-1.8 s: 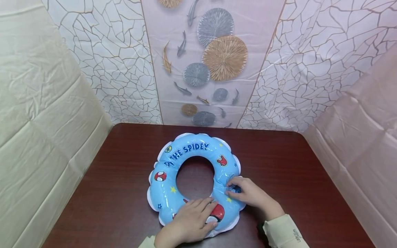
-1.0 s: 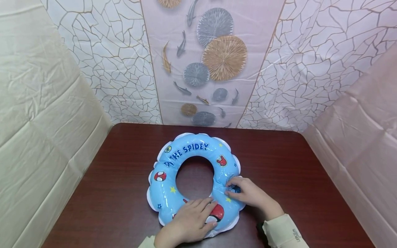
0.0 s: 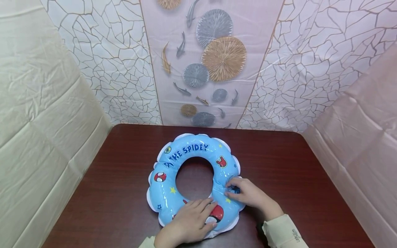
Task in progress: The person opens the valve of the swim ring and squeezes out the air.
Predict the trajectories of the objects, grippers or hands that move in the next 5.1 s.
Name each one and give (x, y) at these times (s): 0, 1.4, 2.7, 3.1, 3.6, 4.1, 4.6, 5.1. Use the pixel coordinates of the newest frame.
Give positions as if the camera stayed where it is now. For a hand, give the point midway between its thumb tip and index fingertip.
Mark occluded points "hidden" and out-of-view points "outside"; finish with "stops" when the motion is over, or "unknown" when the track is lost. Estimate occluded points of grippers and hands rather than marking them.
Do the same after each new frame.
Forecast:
left hand: (221, 211) (221, 211) (173, 174) (184, 187) (190, 191) stops

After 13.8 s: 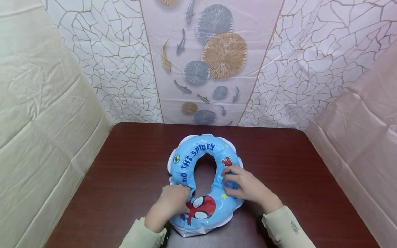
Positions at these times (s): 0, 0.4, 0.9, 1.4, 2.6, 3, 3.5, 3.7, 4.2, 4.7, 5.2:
left hand: (192, 203) (194, 195) (191, 183) (192, 180) unknown

